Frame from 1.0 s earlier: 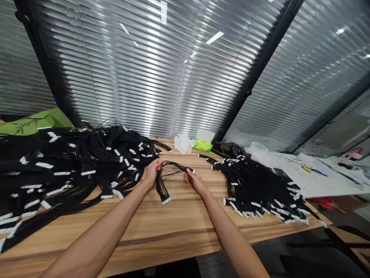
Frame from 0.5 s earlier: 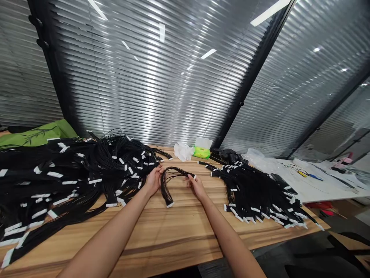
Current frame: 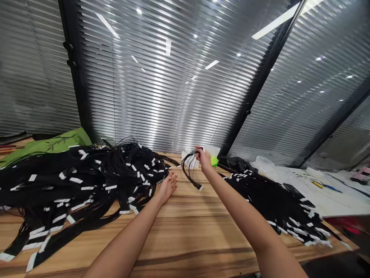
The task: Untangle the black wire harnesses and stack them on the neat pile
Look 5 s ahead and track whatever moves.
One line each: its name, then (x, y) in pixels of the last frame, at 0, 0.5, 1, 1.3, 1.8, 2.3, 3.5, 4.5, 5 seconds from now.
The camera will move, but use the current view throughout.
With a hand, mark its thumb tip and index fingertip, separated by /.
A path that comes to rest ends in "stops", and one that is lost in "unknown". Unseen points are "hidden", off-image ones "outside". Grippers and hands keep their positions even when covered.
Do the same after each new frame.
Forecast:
black wire harness with white connectors: (186, 164) (120, 140) hidden hidden hidden hidden hidden hidden hidden
left hand: (173, 177)/(174, 172) (170, 174)/(173, 172) (171, 173)/(174, 172) (171, 174)/(173, 172) (172, 173)/(173, 171) (172, 173)/(173, 171) (179, 173)/(181, 181) (191, 184)/(189, 192) (179, 176)/(179, 187)
right hand: (197, 148)/(195, 147) (131, 147)/(132, 144) (127, 171)/(130, 165) (166, 222)/(168, 225) (248, 185)/(249, 183) (253, 184)/(255, 183) (200, 176)/(198, 181) (193, 180)/(185, 181) (196, 176)/(192, 187)

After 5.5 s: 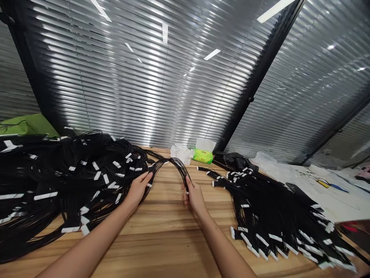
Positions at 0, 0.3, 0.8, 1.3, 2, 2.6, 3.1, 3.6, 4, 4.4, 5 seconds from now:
black wire harness with white connectors: (170, 162) (169, 158) (167, 176) (169, 177) (169, 176) (155, 179) (156, 182) (157, 179) (173, 168) stops
left hand: (154, 172)/(155, 172) (160, 179)/(162, 176) (173, 197)/(170, 190) (173, 194)/(170, 193) (171, 187)/(173, 196) (163, 187)/(173, 186) (164, 190)/(173, 186) (169, 188)/(177, 187) (169, 185)/(168, 187) (168, 185)/(166, 189) (155, 174)/(155, 177)
right hand: (186, 176)/(182, 185) (177, 183)/(173, 181) (171, 191)/(167, 205) (176, 193)/(171, 203) (172, 189)/(165, 198) (165, 193)/(158, 198) (169, 191)/(164, 199) (166, 195)/(162, 202) (176, 186)/(172, 191) (175, 187)/(171, 193) (179, 186)/(175, 192)

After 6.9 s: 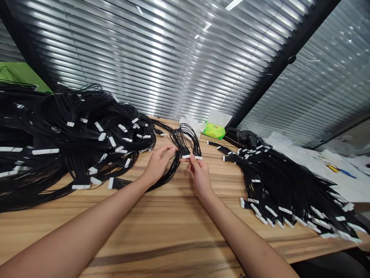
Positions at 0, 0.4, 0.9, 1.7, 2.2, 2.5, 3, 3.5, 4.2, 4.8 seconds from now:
black wire harness with white connectors: (186, 137) (184, 136) (184, 136) (179, 134) (172, 138) (168, 140) (180, 137) (186, 133) stops
left hand: (175, 149)/(177, 150) (177, 153)/(175, 155) (175, 151)/(174, 154) (165, 146)/(165, 145) unknown
right hand: (191, 154)/(185, 159) (188, 155)/(182, 161) (187, 156)/(181, 162) (187, 161)/(180, 170) (184, 161)/(178, 173) (179, 163)/(173, 173) (186, 158)/(180, 166) (190, 157)/(183, 161) (186, 158)/(180, 162) (190, 156)/(183, 162)

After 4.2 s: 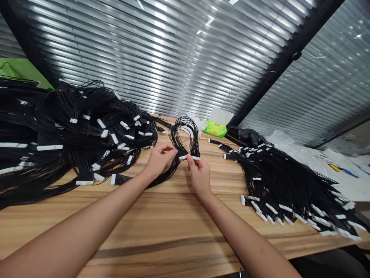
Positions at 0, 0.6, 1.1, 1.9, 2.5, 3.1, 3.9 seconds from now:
black wire harness with white connectors: (186, 133) (186, 132) (178, 135) (181, 133) (179, 136) (174, 135) (188, 132)
left hand: (176, 150)/(175, 153) (162, 143)/(162, 141) unknown

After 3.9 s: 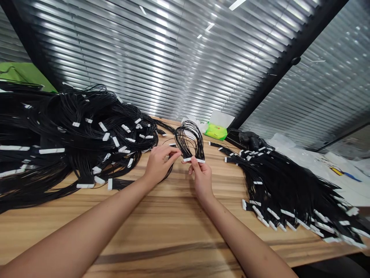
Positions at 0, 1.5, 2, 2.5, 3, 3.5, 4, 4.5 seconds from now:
black wire harness with white connectors: (188, 135) (179, 137) (174, 139) (177, 139) (172, 141) (168, 145) (172, 141) (172, 142)
left hand: (180, 153)/(180, 155) (168, 147)/(171, 143) (174, 148)/(173, 145) (165, 144)/(168, 145) (169, 147)/(174, 145) (173, 147)/(177, 144) (169, 143)/(172, 142) (168, 144)/(171, 143)
right hand: (193, 157)/(187, 162) (189, 162)/(185, 170) (190, 165)/(185, 173) (191, 158)/(187, 166) (186, 160)/(181, 169) (182, 163)/(177, 174) (185, 161)/(181, 172) (185, 162)/(182, 173)

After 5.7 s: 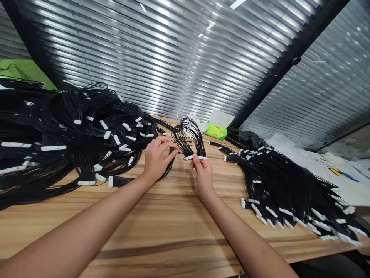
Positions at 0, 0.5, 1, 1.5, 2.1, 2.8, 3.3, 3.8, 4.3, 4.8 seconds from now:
black wire harness with white connectors: (188, 134) (188, 135) (186, 135) (186, 135) (185, 138) (189, 137) (197, 130) (190, 133) (178, 139) (184, 136)
left hand: (177, 149)/(177, 148) (180, 153)/(182, 151) (180, 153)/(180, 152) (180, 153)/(180, 153) (181, 155)/(180, 155) (171, 147)/(172, 158) (171, 149)/(174, 152) (170, 146)/(175, 145) (174, 144)/(172, 141) (169, 144)/(169, 136)
right hand: (194, 154)/(190, 161) (193, 154)/(190, 162) (193, 154)/(189, 161) (193, 153)/(189, 160) (193, 153)/(190, 161) (204, 148)/(204, 156) (209, 152)/(207, 165) (198, 155)/(194, 162) (189, 161)/(186, 171) (199, 154)/(196, 161)

